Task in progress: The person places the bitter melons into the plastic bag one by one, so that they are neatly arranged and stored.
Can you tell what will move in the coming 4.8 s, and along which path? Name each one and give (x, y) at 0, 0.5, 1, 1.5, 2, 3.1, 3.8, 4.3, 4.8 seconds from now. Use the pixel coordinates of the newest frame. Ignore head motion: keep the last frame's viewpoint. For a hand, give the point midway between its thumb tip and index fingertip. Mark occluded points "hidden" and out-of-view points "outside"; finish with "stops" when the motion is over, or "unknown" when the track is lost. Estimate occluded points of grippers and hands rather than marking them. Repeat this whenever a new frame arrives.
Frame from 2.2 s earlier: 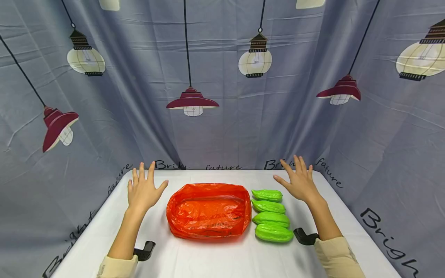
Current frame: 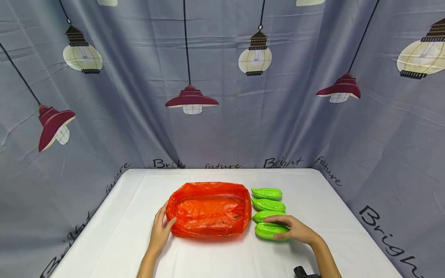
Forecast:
green bitter melon: (273, 232) (273, 236) (273, 236) (271, 238) (268, 237) (233, 194) (207, 192) (196, 201) (188, 210)
right hand: (274, 229) (276, 241) (277, 243) (276, 242) (273, 237) (237, 189) (210, 187) (197, 195) (188, 204)

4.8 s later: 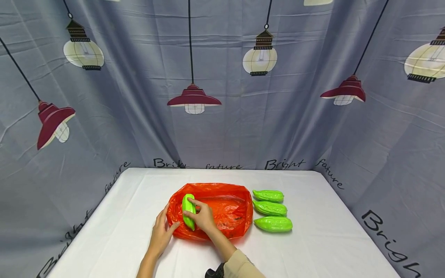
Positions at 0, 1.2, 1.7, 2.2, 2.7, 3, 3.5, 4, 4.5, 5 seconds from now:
right hand: (189, 206) (183, 208) (183, 208) (192, 205) (215, 196) (236, 184) (259, 193) (271, 207) (274, 216) (275, 222)

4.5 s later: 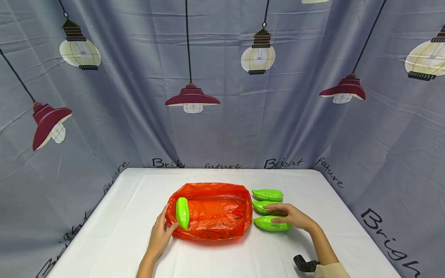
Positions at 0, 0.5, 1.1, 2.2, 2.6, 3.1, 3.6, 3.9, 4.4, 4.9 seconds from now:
green bitter melon: (272, 223) (273, 225) (274, 229) (273, 229) (272, 231) (269, 225) (261, 215) (255, 209) (241, 202) (229, 198)
right hand: (273, 216) (274, 222) (274, 226) (274, 228) (273, 227) (272, 220) (268, 212) (262, 206) (248, 199) (235, 196)

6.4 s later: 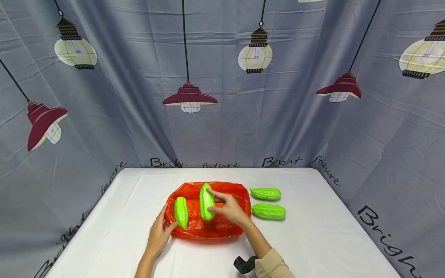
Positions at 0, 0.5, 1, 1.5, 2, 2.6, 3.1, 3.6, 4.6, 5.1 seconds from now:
green bitter melon: (207, 202) (201, 205) (195, 209) (195, 212) stops
right hand: (211, 200) (204, 202) (198, 206) (198, 209) (197, 209) (197, 209) (197, 209) (197, 208) (199, 207) (207, 201)

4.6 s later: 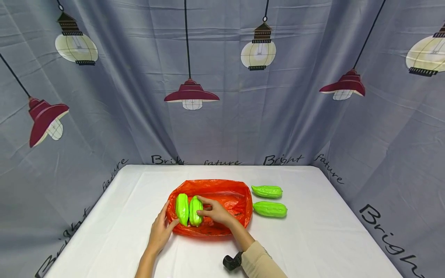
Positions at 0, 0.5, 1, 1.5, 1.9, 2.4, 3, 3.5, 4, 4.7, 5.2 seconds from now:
right hand: (200, 205) (208, 199) (230, 185) (256, 182) (264, 189) (266, 195) (266, 199) (266, 202) (270, 206) (270, 205) (268, 200)

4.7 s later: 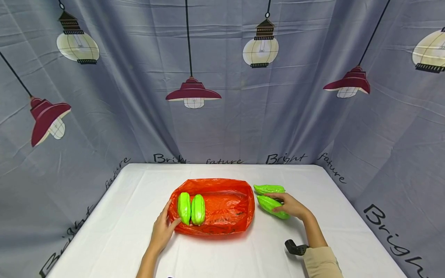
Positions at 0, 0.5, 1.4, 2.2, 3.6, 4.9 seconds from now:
green bitter melon: (273, 207) (271, 204) (261, 196) (247, 192) (230, 190) (214, 204)
right hand: (272, 204) (271, 200) (262, 191) (252, 186) (233, 183) (216, 197)

